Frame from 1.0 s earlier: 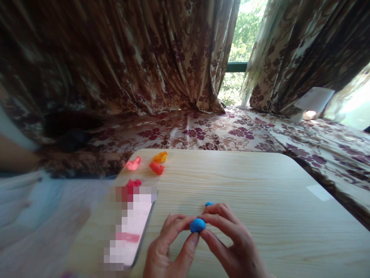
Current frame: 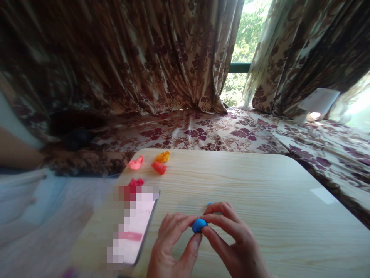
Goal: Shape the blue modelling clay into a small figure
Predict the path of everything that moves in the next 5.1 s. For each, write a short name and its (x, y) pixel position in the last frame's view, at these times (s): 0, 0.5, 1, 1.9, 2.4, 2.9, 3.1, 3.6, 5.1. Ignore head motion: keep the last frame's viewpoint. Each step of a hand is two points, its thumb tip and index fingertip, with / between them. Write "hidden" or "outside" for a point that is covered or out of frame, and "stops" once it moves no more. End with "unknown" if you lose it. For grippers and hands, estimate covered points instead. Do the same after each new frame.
left hand: (196, 234)/(199, 221) (196, 231)/(199, 226) (195, 231)/(198, 221) (191, 229)/(194, 223) (192, 229)/(194, 223) (192, 231)/(192, 226) (194, 234)/(194, 226) (192, 234)/(194, 225) (194, 231)/(195, 228)

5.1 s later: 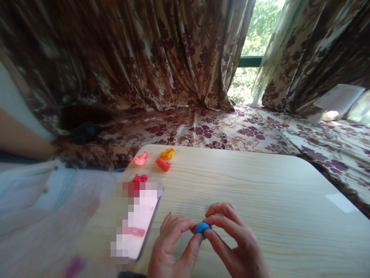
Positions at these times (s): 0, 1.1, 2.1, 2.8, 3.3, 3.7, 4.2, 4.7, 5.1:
flattened blue clay piece: (202, 228) (195, 231) (193, 229) (194, 229) (194, 234) stops
left hand: (199, 233)/(199, 230) (189, 238)/(192, 228) (188, 234)/(190, 226) (189, 236)/(191, 224) (190, 237)/(191, 233) (189, 236)/(193, 228) (189, 236)/(193, 228) (189, 236)/(191, 227) (189, 235)/(193, 232)
right hand: (207, 228)/(202, 227) (201, 231)/(194, 229) (198, 231)/(195, 230) (198, 233)/(195, 231) (200, 232)/(194, 233) (198, 233)/(196, 231) (200, 230)/(193, 228) (200, 230)/(196, 230) (198, 232)/(192, 231)

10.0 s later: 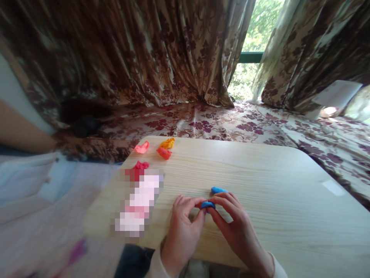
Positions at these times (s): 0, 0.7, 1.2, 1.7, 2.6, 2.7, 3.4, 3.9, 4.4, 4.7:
flattened blue clay piece: (208, 205) (211, 206) (210, 210) (209, 207) (211, 206) (210, 208) (212, 210) (204, 205) (197, 202) (205, 204)
blue clay roll: (219, 191) (219, 191) (219, 191) (219, 191) (219, 191) (219, 191) (219, 191) (219, 191) (217, 212) (218, 213)
left hand: (202, 209)/(207, 203) (208, 209)/(211, 204) (208, 211)/(211, 206) (209, 209)/(210, 203) (210, 209)/(210, 201) (209, 210)/(211, 204) (209, 211)/(209, 206) (205, 208)/(205, 201) (200, 206)/(198, 194) (204, 213)/(207, 196)
right hand: (210, 209)/(207, 205) (217, 211)/(213, 210) (216, 211)/(212, 211) (217, 210)/(213, 210) (217, 211)/(212, 210) (217, 211)/(213, 210) (217, 214)/(213, 213) (229, 196)/(223, 188) (216, 218)/(211, 210) (215, 215)/(211, 205)

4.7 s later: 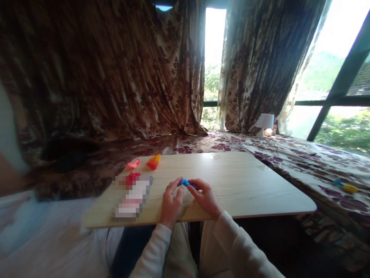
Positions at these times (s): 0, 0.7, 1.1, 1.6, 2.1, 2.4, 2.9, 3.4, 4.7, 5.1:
flattened blue clay piece: (182, 182) (179, 182) (185, 186) stops
blue clay roll: (190, 185) (193, 185) (194, 187) (197, 190) stops
left hand: (181, 187)/(183, 178) (178, 183)/(179, 179) (183, 186)/(184, 183) (186, 187)/(187, 185) (187, 187)/(188, 183) (186, 187)/(186, 186) stops

